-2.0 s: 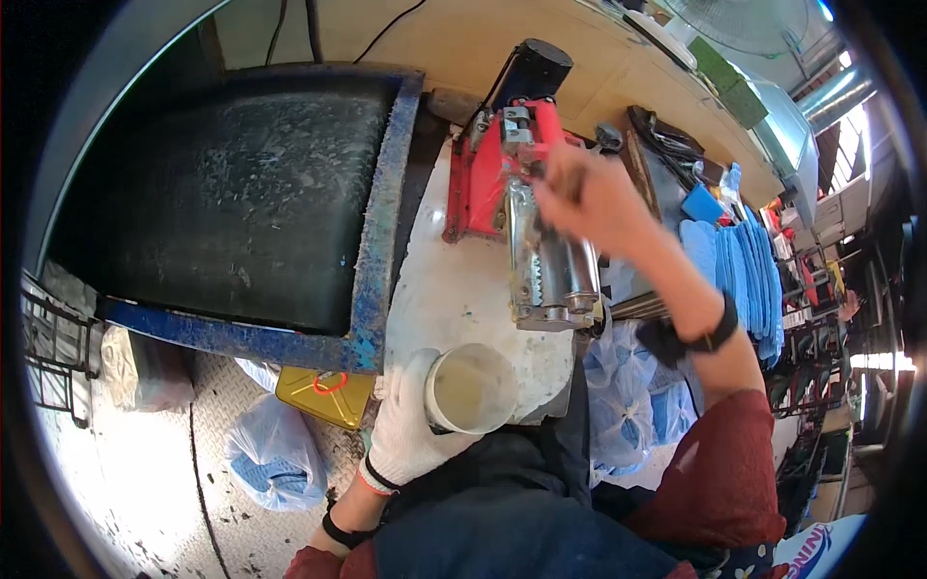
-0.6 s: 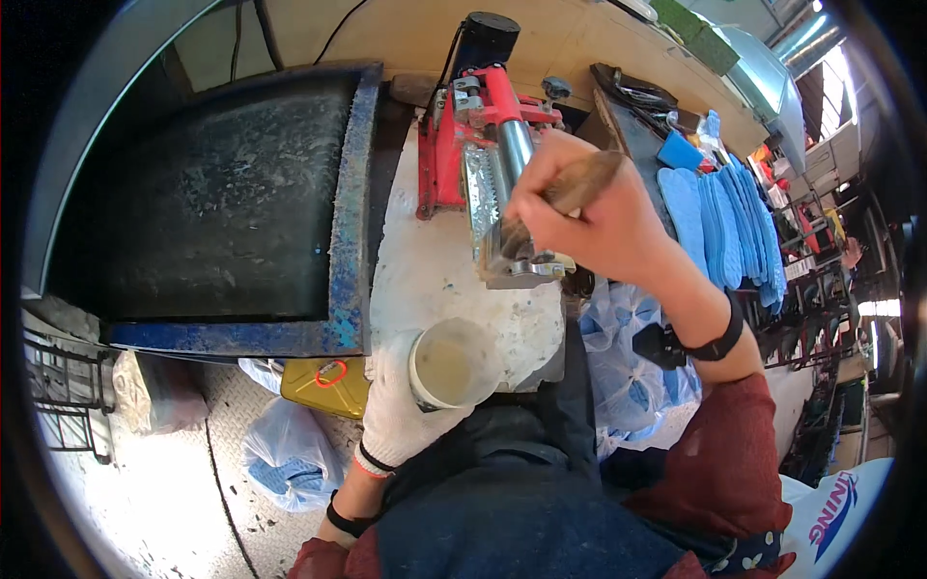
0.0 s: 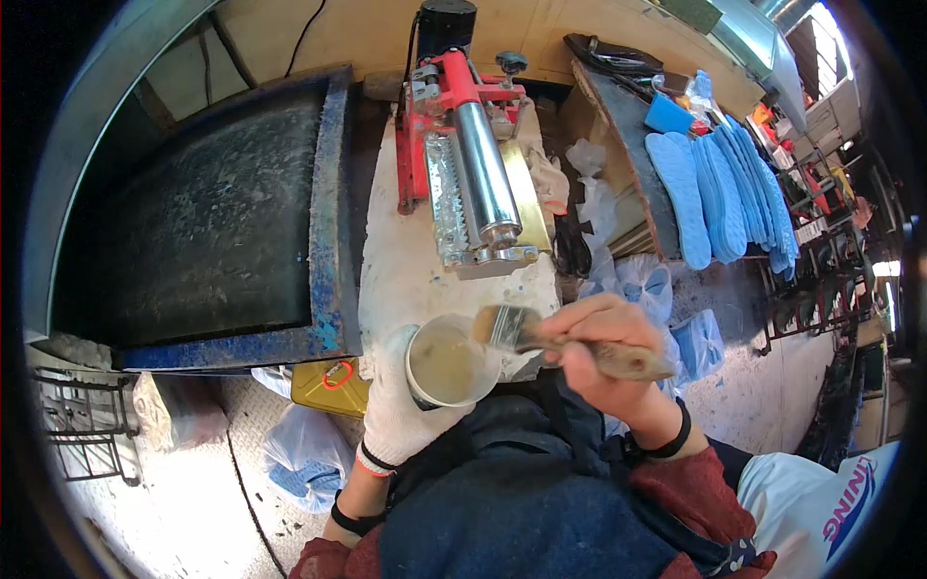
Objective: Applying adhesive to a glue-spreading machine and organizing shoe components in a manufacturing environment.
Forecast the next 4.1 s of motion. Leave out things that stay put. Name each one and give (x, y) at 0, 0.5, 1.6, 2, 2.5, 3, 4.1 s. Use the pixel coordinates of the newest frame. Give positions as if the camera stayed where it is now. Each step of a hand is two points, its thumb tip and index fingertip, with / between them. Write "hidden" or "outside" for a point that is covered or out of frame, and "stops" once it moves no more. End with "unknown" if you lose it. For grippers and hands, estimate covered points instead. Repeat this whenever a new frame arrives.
white plastic cup of liquid: (452, 362) (437, 354) (453, 356) (459, 357) (477, 359) (470, 355) (472, 352)
wooden-handled paintbrush: (565, 342) (588, 271) (568, 296) (605, 264) (536, 364) (600, 275) (608, 252)
right hand: (546, 359)/(562, 335) (587, 269)/(601, 267) (551, 288)/(576, 294) (591, 253)/(612, 260) (526, 370)/(538, 356) (588, 270)/(601, 272) (594, 250)/(607, 246)

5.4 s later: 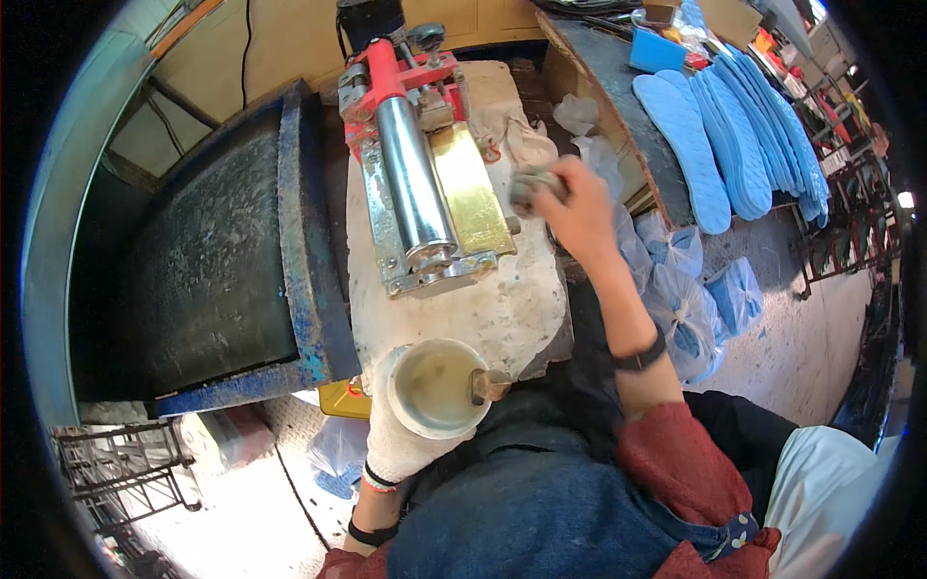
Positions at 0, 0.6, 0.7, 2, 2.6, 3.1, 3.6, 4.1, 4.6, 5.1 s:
white plastic cup of liquid: (439, 388) (426, 396) (424, 396) (431, 388) (470, 370) (452, 365) (432, 369) (378, 390) (384, 378) (447, 380)
wooden-handled paintbrush: (490, 385) (477, 389) (475, 389) (482, 381) (525, 403) (546, 297) (515, 342) (493, 352) (551, 337) (493, 390)
small stained grey rag: (533, 190) (471, 274) (472, 274) (522, 198) (503, 177) stops
left hand: (469, 431)/(420, 351) (463, 433)/(408, 363) (460, 435)/(406, 364) (463, 429)/(407, 357) (492, 408)/(450, 342) (479, 406)/(422, 334) (461, 408)/(402, 343) (420, 422)/(349, 363) (425, 417)/(356, 357) (483, 417)/(435, 348)
right hand: (537, 196)/(544, 183) (486, 273)/(484, 261) (488, 272)/(486, 264) (521, 209)/(529, 182) (505, 422)/(498, 387) (537, 303)/(557, 276) (517, 353)/(520, 357) (492, 376)/(494, 380) (545, 348)/(548, 345) (469, 404)/(485, 380)

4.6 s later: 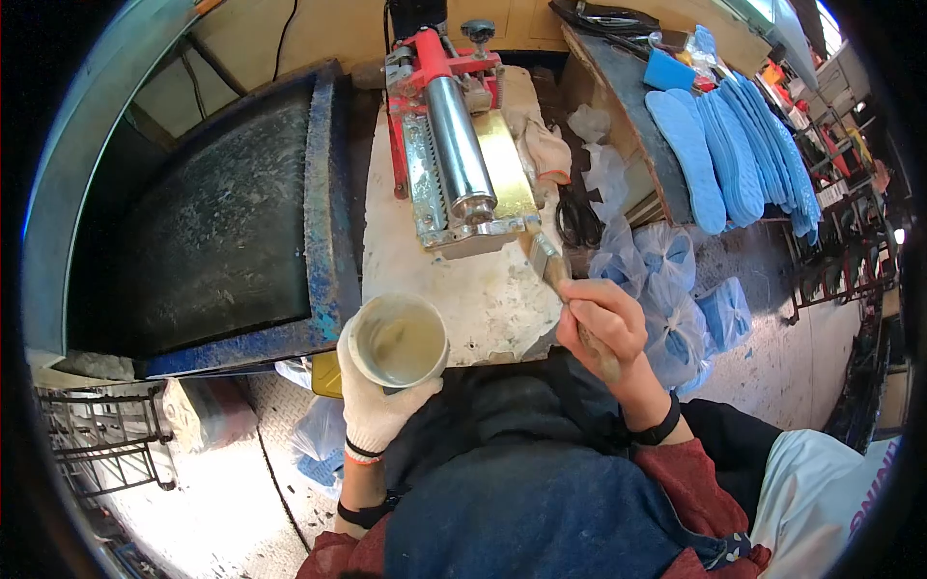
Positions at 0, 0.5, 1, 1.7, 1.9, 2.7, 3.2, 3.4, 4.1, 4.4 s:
white plastic cup of liquid: (398, 342) (462, 346) (449, 345) (449, 344) (453, 341) (450, 339) (423, 340) (422, 342) (403, 331) (412, 341)
wooden-handled paintbrush: (571, 301) (514, 349) (601, 245) (590, 218) (591, 218) (502, 310) (403, 72) (408, 150) (397, 170) (438, 340)
left hand: (435, 385)/(372, 319) (494, 387)/(454, 314) (469, 388)/(418, 310) (470, 388)/(420, 310) (471, 381)/(421, 305) (471, 371)/(415, 309) (445, 371)/(390, 313) (440, 372)/(385, 317) (430, 362)/(369, 303) (430, 371)/(370, 306)
right hand: (562, 314)/(570, 305) (489, 362)/(508, 337) (566, 249)/(600, 230) (574, 210)/(593, 205) (565, 207)/(585, 202) (478, 306)/(502, 289) (378, 70)/(410, 55) (384, 161)/(405, 129) (397, 154)/(396, 149) (430, 353)/(420, 338)

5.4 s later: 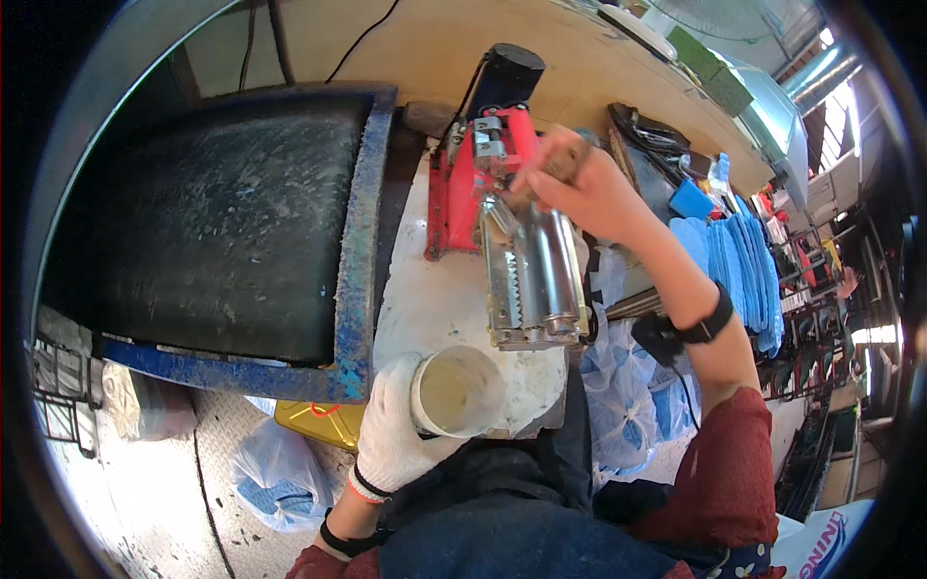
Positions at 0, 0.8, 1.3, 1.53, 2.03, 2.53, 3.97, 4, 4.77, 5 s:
white plastic cup of liquid: (458, 392) (459, 399) (461, 396) (457, 393) (451, 403) (438, 411) (472, 424) (472, 424) (466, 409) (457, 414)
wooden-handled paintbrush: (533, 185) (546, 374) (596, 308) (526, 181) (510, 163) (503, 167) (548, 407) (565, 394) (483, 180) (457, 217)
left hand: (466, 427)/(427, 362) (470, 432)/(434, 370) (468, 433)/(429, 369) (463, 430)/(425, 363) (458, 438)/(415, 376) (450, 445)/(403, 383) (479, 456)/(439, 391) (479, 456)/(438, 391) (469, 442)/(427, 377) (464, 446)/(419, 381)
right hand: (530, 185)/(537, 183) (530, 376)/(543, 355) (609, 279)/(618, 274) (531, 158)/(537, 162) (502, 166)/(512, 155) (499, 150)/(513, 147) (533, 417)/(538, 396) (550, 404)/(558, 382) (466, 181)/(488, 176) (440, 216)/(461, 205)

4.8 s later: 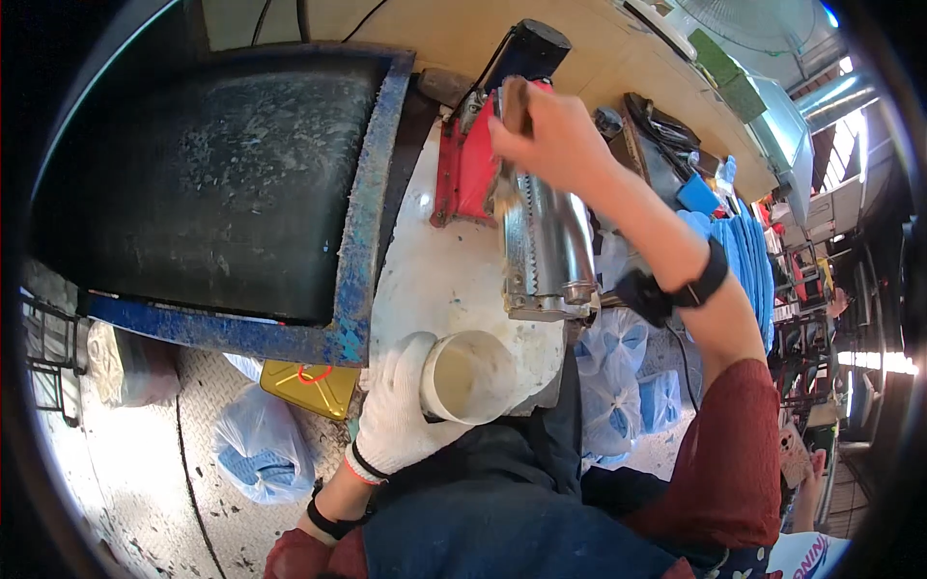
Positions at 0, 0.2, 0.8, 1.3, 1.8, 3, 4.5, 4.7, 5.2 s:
white plastic cup of liquid: (469, 378) (459, 383) (462, 388) (482, 392) (469, 379) (475, 387) (466, 368) (481, 381) (471, 383)
wooden-handled paintbrush: (510, 142) (480, 176) (523, 224) (535, 391) (539, 114) (529, 381) (588, 339) (519, 389) (589, 247)
left hand: (468, 413)/(431, 341) (463, 418)/(421, 346) (466, 422)/(431, 355) (489, 426)/(460, 357) (470, 416)/(442, 346) (482, 419)/(454, 351) (473, 407)/(441, 337) (496, 421)/(469, 351) (478, 424)/(451, 348)
right hand: (493, 140)/(514, 139) (463, 172)/(484, 164) (494, 267)/(512, 242) (524, 404)/(525, 389) (527, 101)/(546, 111) (511, 399)/(507, 388) (569, 343)/(578, 335) (500, 402)/(516, 380) (563, 249)/(566, 246)

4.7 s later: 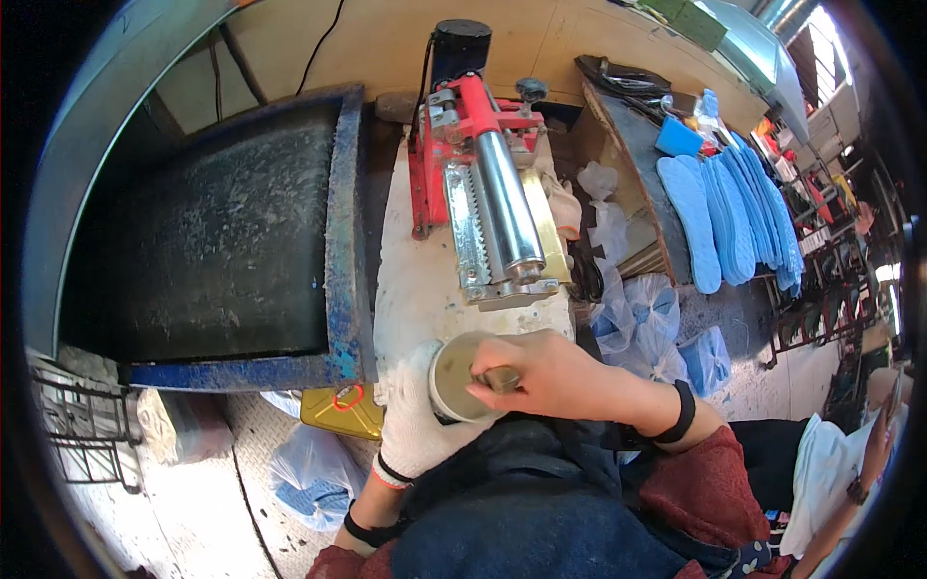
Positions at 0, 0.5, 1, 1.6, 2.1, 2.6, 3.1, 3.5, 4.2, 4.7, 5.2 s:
white plastic cup of liquid: (466, 378) (460, 380) (449, 383) (425, 400) (412, 405) (394, 425) (376, 443) (362, 452) (371, 440) (389, 427) (391, 435)
wooden-handled paintbrush: (495, 379) (524, 224) (534, 211) (444, 385) (407, 371) (389, 391) (372, 407) (355, 428) (365, 411) (384, 398) (385, 407)
small stained grey rag: hidden hidden hidden (553, 220) (576, 211) (599, 347) (507, 308) (447, 282) (469, 270) (530, 329) (497, 345)
left hand: (491, 415)/(448, 350) (476, 420)/(433, 351) (459, 420)/(414, 356) (462, 439)/(401, 372) (456, 443)/(383, 370) (440, 467)/(367, 390) (422, 472)/(341, 408) (407, 483)/(328, 420) (419, 473)/(335, 407) (435, 469)/(354, 395) (440, 471)/(357, 401)
right hand: (480, 395)/(490, 371) (495, 233)/(504, 229) (507, 208)/(525, 215) (587, 238)/(589, 221) (579, 224)/(575, 201) (616, 353)/(599, 331) (436, 179)/(440, 173) (463, 320)/(463, 312) (480, 327)/(472, 308) (532, 356)/(527, 337) (519, 367)/(501, 361)

